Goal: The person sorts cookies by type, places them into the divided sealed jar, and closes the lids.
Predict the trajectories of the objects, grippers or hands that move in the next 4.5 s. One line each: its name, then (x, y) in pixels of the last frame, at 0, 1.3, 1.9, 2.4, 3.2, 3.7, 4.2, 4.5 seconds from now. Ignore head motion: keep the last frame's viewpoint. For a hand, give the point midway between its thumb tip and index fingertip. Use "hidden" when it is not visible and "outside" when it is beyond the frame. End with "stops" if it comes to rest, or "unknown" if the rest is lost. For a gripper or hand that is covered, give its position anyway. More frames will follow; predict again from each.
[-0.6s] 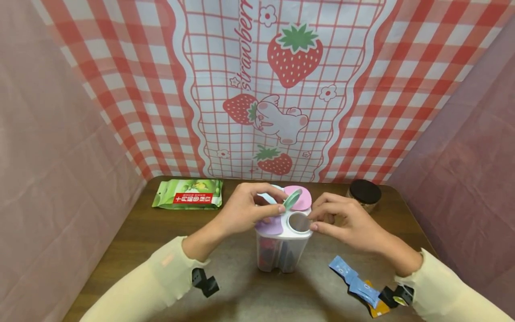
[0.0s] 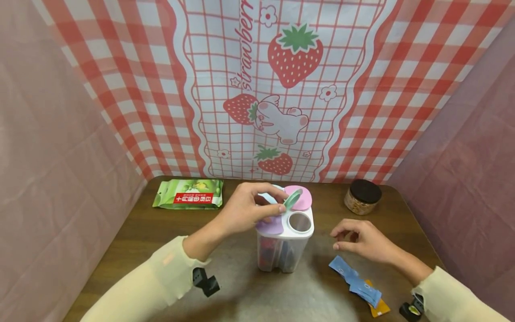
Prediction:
blue cookie packet: (344, 269) (342, 268) (345, 271) (337, 250) (321, 209) (303, 219) (298, 222) hidden
right hand: (332, 241) (335, 265) (336, 266) (335, 243) (330, 202) (309, 214) (300, 220) (304, 226)

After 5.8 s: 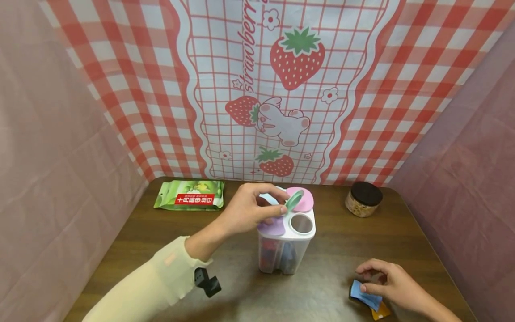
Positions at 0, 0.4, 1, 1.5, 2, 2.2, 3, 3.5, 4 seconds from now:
blue cookie packet: (366, 294) (365, 293) (365, 288) (366, 287) (362, 263) (361, 242) (314, 209) (306, 218) hidden
right hand: (358, 278) (356, 291) (354, 286) (355, 279) (355, 256) (354, 235) (316, 204) (304, 215) (303, 229)

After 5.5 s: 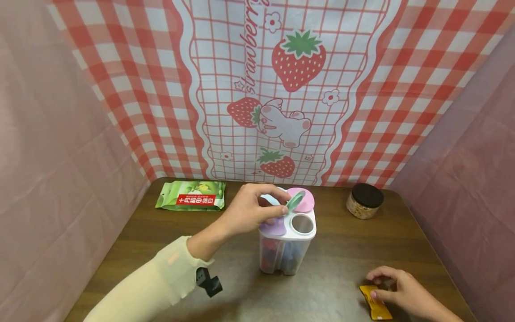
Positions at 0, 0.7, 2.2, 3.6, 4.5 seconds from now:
orange cookie packet: (375, 302) (375, 302) (362, 256) (301, 219) hidden
right hand: (368, 284) (368, 292) (360, 251) (302, 218) unknown

